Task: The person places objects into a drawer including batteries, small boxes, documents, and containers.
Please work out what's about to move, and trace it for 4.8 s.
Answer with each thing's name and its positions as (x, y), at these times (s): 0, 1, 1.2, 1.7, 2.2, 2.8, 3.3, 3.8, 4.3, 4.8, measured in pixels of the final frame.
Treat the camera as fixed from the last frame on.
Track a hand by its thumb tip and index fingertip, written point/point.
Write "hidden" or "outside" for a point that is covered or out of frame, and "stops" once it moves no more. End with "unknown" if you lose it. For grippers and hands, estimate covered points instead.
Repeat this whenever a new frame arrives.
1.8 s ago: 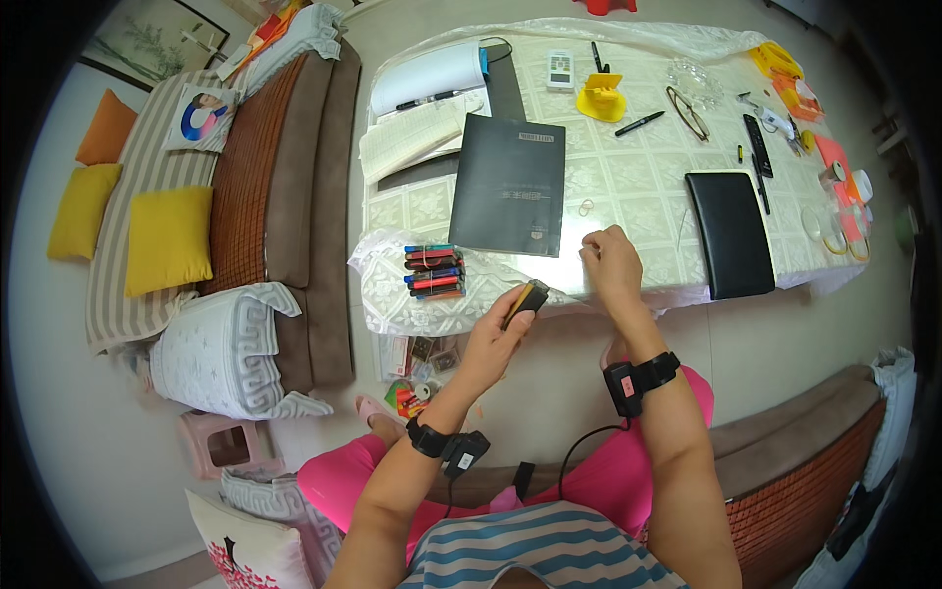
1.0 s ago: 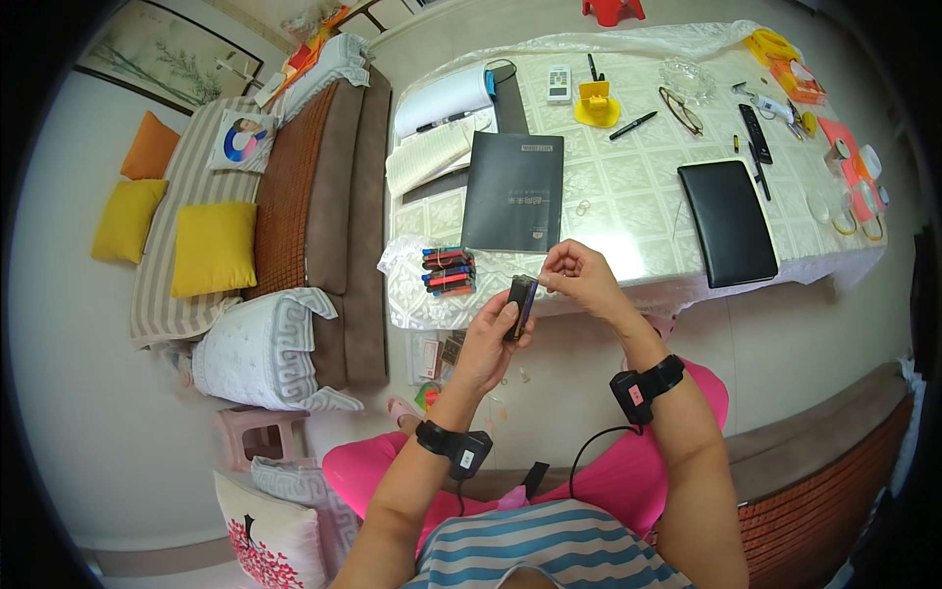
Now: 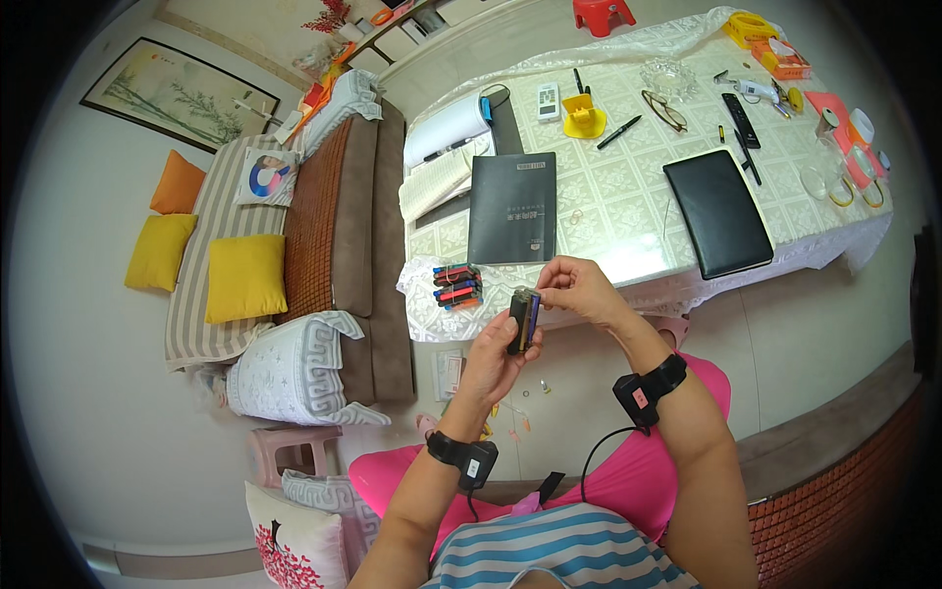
gold, black and purple pen bundle: (523, 320) (510, 321) (511, 320) (507, 318) (503, 315) (490, 302) (506, 307) (499, 312) stops
thin rubber band: (530, 293) (535, 309) (524, 295) hidden hidden (521, 289) (509, 306) (502, 312) (503, 307) (504, 302)
left hand: (512, 316)/(531, 309) (496, 325)/(523, 307) (499, 325)/(524, 306) (519, 331)/(509, 301) (520, 321)/(497, 310) (505, 308)/(491, 289) (524, 323)/(511, 289) (512, 328)/(496, 299) (494, 305)/(496, 302) (498, 301)/(500, 302)
right hand: (541, 295)/(543, 287) (557, 280)/(556, 287) (555, 281)/(543, 286) (540, 299)/(517, 292) (537, 306)/(523, 305) (535, 296)/(529, 272) (529, 309)/(520, 283) (523, 315)/(515, 289) (512, 308)/(506, 291) (510, 303)/(505, 296)

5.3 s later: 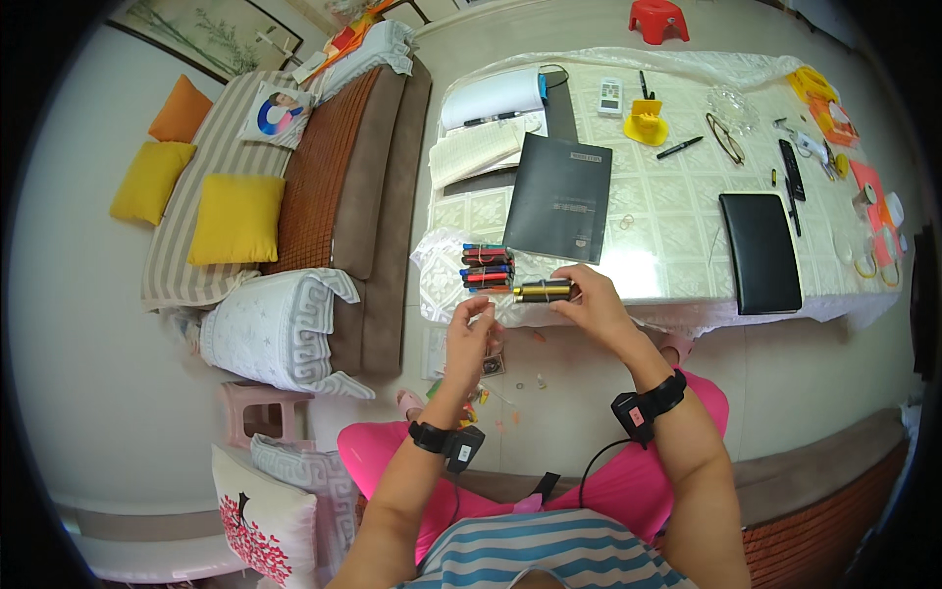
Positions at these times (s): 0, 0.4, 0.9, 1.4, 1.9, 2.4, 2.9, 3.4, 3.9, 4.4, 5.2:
gold, black and purple pen bundle: (545, 292) (493, 259) (484, 265) stops
thin rubber band: (546, 292) (497, 258) (485, 265) stops
wooden drawer with white front: hidden hidden hidden hidden hidden (459, 338) (459, 338) (489, 342) (513, 345) (532, 347) (591, 373)
left hand: (492, 309)/(490, 302) (464, 286)/(460, 267) (461, 270)/(462, 253) (460, 274)/(460, 257) (442, 315)/(441, 299) (420, 332)/(427, 328) (452, 325)/(457, 325) (459, 351)/(466, 348) (461, 359)/(472, 357) (468, 352)/(477, 348) (520, 337)/(530, 342)
right hand: (555, 307)/(557, 279) (508, 276)/(515, 250) (498, 277)/(499, 250) (502, 284)/(502, 243) (494, 302)/(496, 291) (515, 355)/(517, 356) (593, 325)/(591, 323) (606, 309)/(603, 305) (599, 315)/(602, 309) (550, 370)/(551, 348) (658, 352)/(662, 352)

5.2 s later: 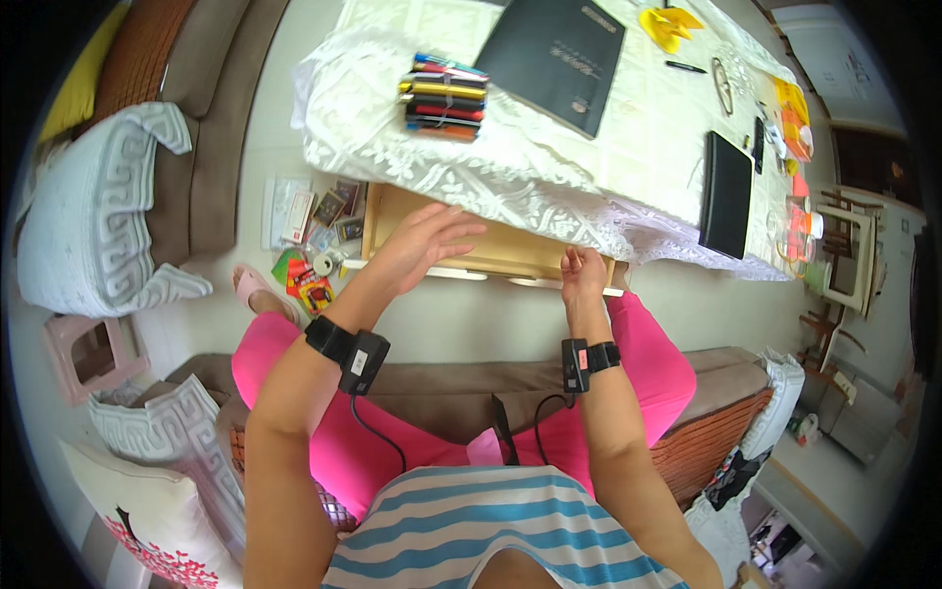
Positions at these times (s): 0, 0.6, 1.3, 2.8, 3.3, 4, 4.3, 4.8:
black leather notebook: (726, 194) (726, 194) (726, 194) (706, 152) (705, 138) stops
white lace tablecloth: (648, 133) (643, 138) (679, 151) (667, 127) (669, 125) (652, 110) (651, 108) (646, 114)
left hand: (455, 208)/(466, 215) (519, 243)/(522, 239) (629, 206)/(626, 200) (650, 215)/(651, 207) (664, 182)/(668, 178) (645, 178)/(654, 155) (645, 186)/(654, 167) (594, 206)/(594, 202)
right hand: (583, 245)/(583, 244) (590, 225)/(594, 216) (661, 251)/(664, 248) (689, 182)/(679, 184) (713, 246)/(719, 237) (698, 214)/(713, 199) (694, 213)/(704, 201) (640, 222)/(638, 212)

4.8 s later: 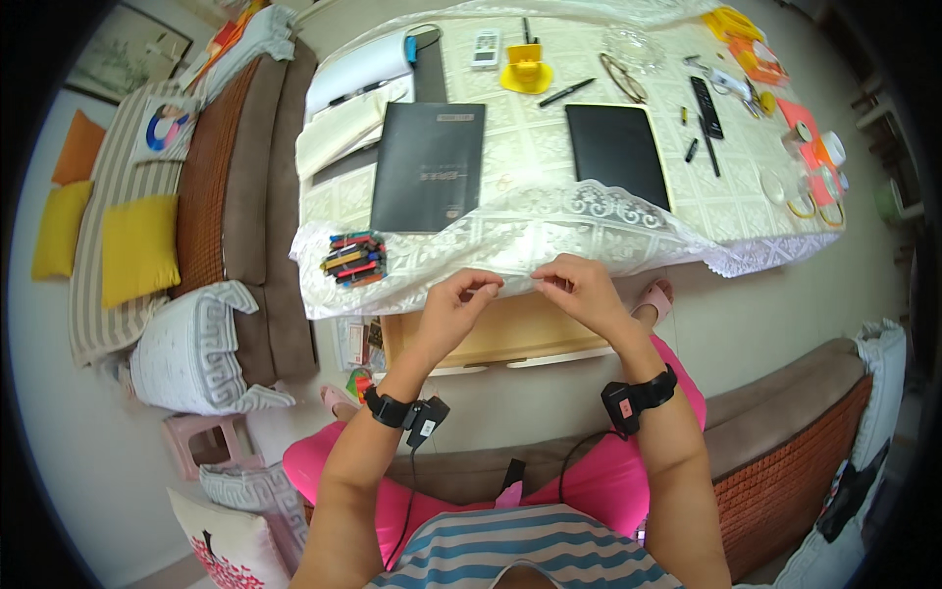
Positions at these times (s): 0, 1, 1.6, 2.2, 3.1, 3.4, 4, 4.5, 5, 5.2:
gold, black and purple pen bundle: (349, 258) (351, 256) (431, 337) (424, 338) (408, 346) stops
blue, red and black pen bundle: (356, 271) (356, 271) (356, 271) (356, 271) (356, 271) (356, 271) (344, 274) (393, 357) (437, 335) (435, 337)
left hand: (493, 290)/(498, 285) (355, 322)/(362, 318) (338, 337)/(347, 333) (333, 337)/(342, 333) (344, 329)/(351, 327) (354, 326)/(362, 324) (352, 327)/(359, 324) (348, 329)/(356, 326) (338, 330)/(346, 327) (338, 330)/(346, 327)
right hand: (545, 283)/(542, 275) (368, 267)/(347, 244) (425, 349)/(434, 340) (416, 346)/(433, 338) (393, 347)/(399, 336) (371, 292)/(365, 273) (366, 277)/(346, 259) (398, 371)/(405, 354) (434, 340)/(451, 332) (430, 343)/(446, 333)

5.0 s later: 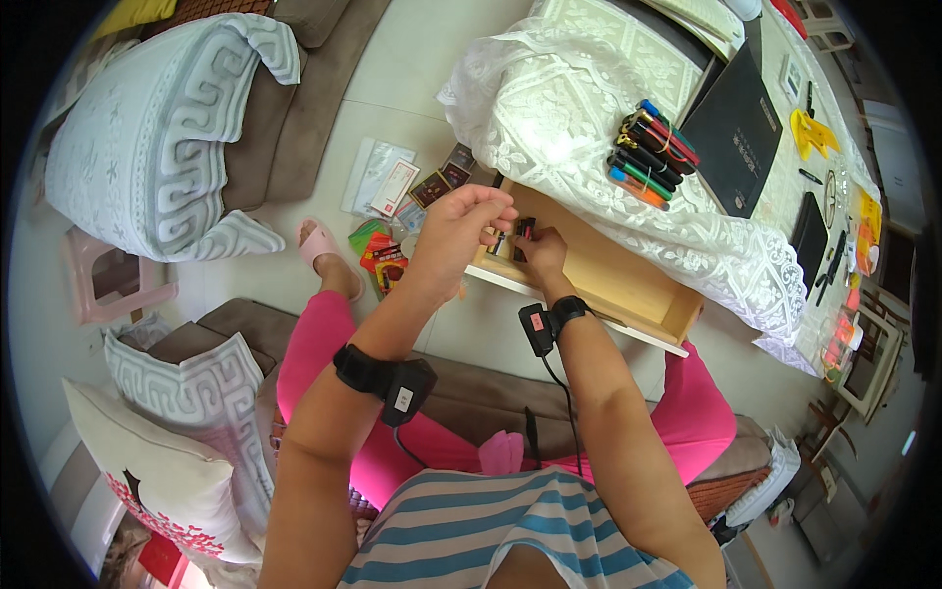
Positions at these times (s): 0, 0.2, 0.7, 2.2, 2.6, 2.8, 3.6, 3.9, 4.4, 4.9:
red, black and teal pen bundle: (664, 137) (664, 137) (664, 137) (568, 295) (529, 235) (524, 236) (593, 272) stops
left hand: (500, 200)/(509, 201) (502, 201)/(510, 202) (541, 210)/(546, 199) (564, 312)/(577, 273) (540, 235)/(536, 210) (536, 242)/(532, 217) (605, 278)/(611, 263) (640, 182)/(649, 165) (609, 181)/(626, 156) (614, 182)/(626, 158)
right hand: (515, 239)/(535, 238) (509, 239)/(529, 236) (537, 255)/(548, 247) (674, 351)/(674, 333) (670, 344)/(679, 329) (677, 339)/(685, 331) (661, 340)/(670, 326) stops

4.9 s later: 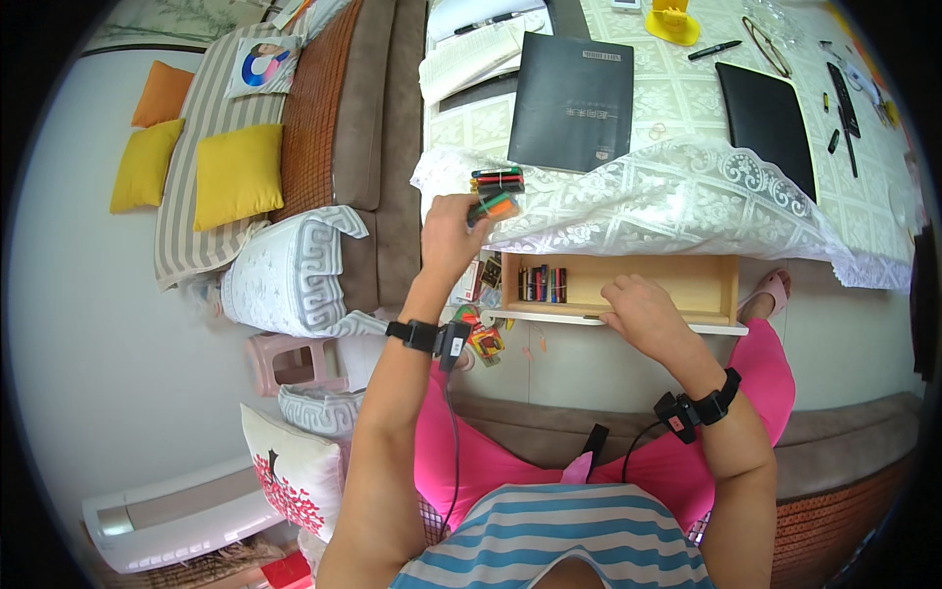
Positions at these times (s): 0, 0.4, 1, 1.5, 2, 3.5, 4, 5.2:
green, orange and black pen bundle: (493, 208) (545, 317) (570, 281) (573, 290) (576, 296) (571, 284) (571, 284) hidden
green, red and black pen bundle: (497, 180) (497, 180) (497, 180) (497, 180) (497, 180) (504, 182) (578, 322) (591, 290)
left hand: (483, 220)/(476, 203) (535, 329)/(532, 305) (578, 284)/(566, 269) (581, 289)/(574, 266) (572, 300)/(584, 293) (494, 195)/(492, 165) (568, 335)/(577, 295) (592, 303)/(598, 280)

